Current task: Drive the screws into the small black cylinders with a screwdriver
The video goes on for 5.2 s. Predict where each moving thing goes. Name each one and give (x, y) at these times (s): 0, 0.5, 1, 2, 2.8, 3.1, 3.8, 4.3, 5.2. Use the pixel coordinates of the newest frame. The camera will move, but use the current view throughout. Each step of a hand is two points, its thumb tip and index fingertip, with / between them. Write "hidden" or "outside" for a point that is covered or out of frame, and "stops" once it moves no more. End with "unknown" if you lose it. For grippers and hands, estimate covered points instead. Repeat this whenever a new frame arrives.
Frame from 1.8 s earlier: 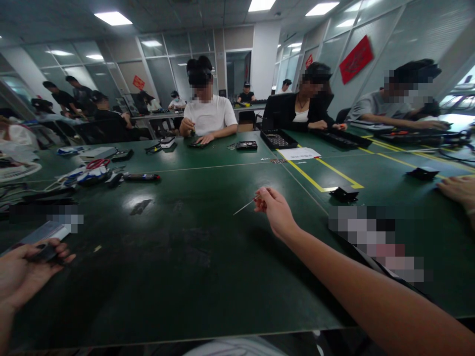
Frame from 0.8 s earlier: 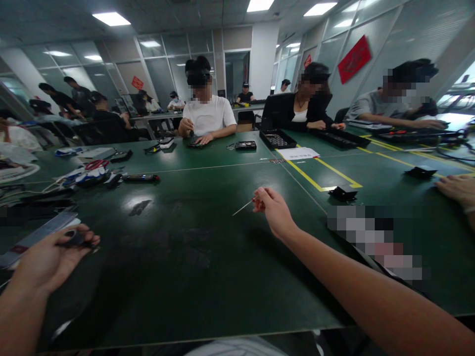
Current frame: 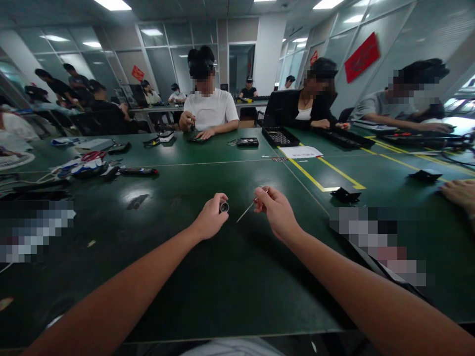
right hand: (256, 187)/(256, 197) (257, 187)/(255, 191) (255, 190)/(253, 190) (255, 192)/(246, 194) (252, 199)/(245, 190) (254, 194)/(246, 191) (250, 201)/(251, 191) (254, 195)/(251, 195) (260, 188)/(257, 192)

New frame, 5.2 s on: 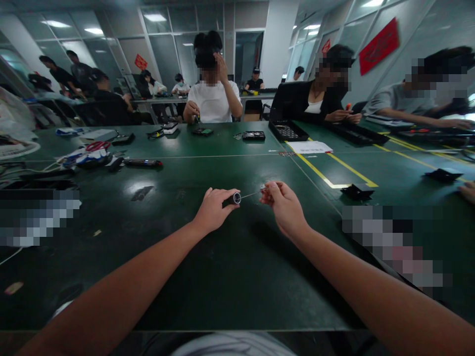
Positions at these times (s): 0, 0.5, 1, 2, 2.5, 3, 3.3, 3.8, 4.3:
small black cylinder with silver rim: (233, 200) (232, 199) (230, 198) (230, 199) (229, 198) (232, 197) (234, 199) (271, 211) (255, 216)
thin screwdriver with red handle: (259, 191) (257, 191) (254, 195) (254, 199) (254, 194) (261, 193) (275, 183) (277, 182) (273, 184)
left hand: (237, 204)/(240, 192) (237, 205)/(240, 192) (233, 204)/(237, 191) (233, 204)/(237, 192) (233, 202)/(236, 190) (236, 202)/(238, 192) (237, 204)/(241, 193) (272, 218)/(273, 212) (263, 223)/(267, 222)
right hand: (269, 182)/(265, 186) (263, 184)/(262, 188) (260, 193)/(253, 189) (258, 194)/(255, 190) (260, 186)/(259, 192) (273, 177)/(268, 188) (290, 169)/(282, 180) stops

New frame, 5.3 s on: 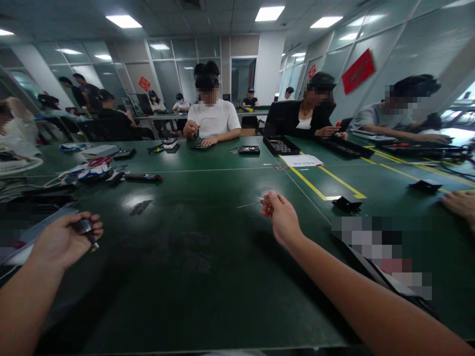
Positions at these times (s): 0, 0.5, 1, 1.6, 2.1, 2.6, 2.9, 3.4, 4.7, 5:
small black cylinder with silver rim: (85, 228) (65, 231) (57, 233) (55, 236) (59, 238) (63, 235) (65, 233) (192, 207) (229, 208) (228, 209)
thin screwdriver with red handle: (259, 203) (258, 204) (258, 205) (257, 206) (256, 207) (256, 207) (254, 208) (256, 202) (253, 202) (249, 206)
left hand: (86, 222)/(87, 216) (66, 228)/(67, 217) (63, 230)/(61, 221) (62, 233)/(59, 222) (61, 234)/(60, 222) (62, 234)/(72, 222) (70, 231)/(77, 223) (194, 207)/(200, 207) (233, 213)/(236, 201) (232, 213)/(235, 202)
right hand: (268, 190)/(265, 198) (266, 191)/(264, 199) (265, 191)/(263, 200) (264, 192)/(261, 200) (263, 193)/(260, 201) (263, 193)/(259, 202) (261, 194)/(258, 202) (262, 196)/(261, 198) (256, 199)/(255, 198) (252, 205)/(248, 204)

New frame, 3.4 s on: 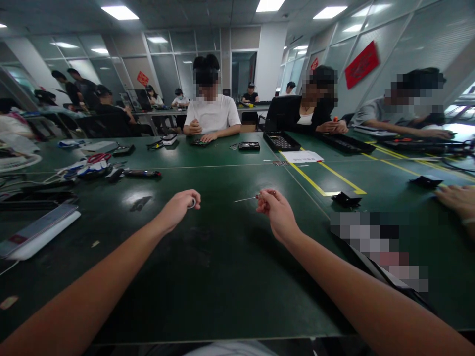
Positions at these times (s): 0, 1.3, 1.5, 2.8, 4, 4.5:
small black cylinder with silver rim: (191, 203) (228, 203) stops
thin screwdriver with red handle: (255, 198) (252, 197) (249, 202) (250, 207) (251, 202) (256, 199)
left hand: (194, 203)/(199, 203) (232, 209)/(235, 197) stops
right hand: (261, 191)/(261, 194) (255, 195)/(254, 194) (251, 201)/(248, 199) (251, 206)/(245, 195) (253, 198)/(255, 200) (267, 188)/(265, 195)

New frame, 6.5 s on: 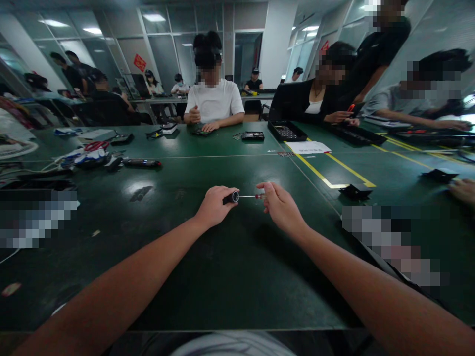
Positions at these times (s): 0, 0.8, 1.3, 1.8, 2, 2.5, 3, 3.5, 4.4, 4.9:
right hand: (264, 186)/(256, 189) (269, 182)/(271, 191) (265, 183)/(264, 187) (263, 185)/(254, 195) (260, 192)/(252, 190) (258, 191)/(250, 192) (261, 190)/(253, 190) (261, 190)/(254, 191) (268, 181)/(267, 190) (266, 182)/(263, 188)

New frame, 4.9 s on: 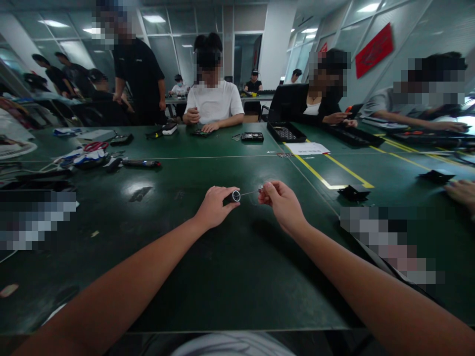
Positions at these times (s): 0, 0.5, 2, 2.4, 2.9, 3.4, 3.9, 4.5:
right hand: (265, 182)/(262, 188) (261, 187)/(251, 193) (262, 186)/(255, 192) (263, 186)/(255, 192) (261, 188)/(260, 185) (261, 187)/(261, 185) (270, 184)/(269, 188) (265, 182)/(264, 185)

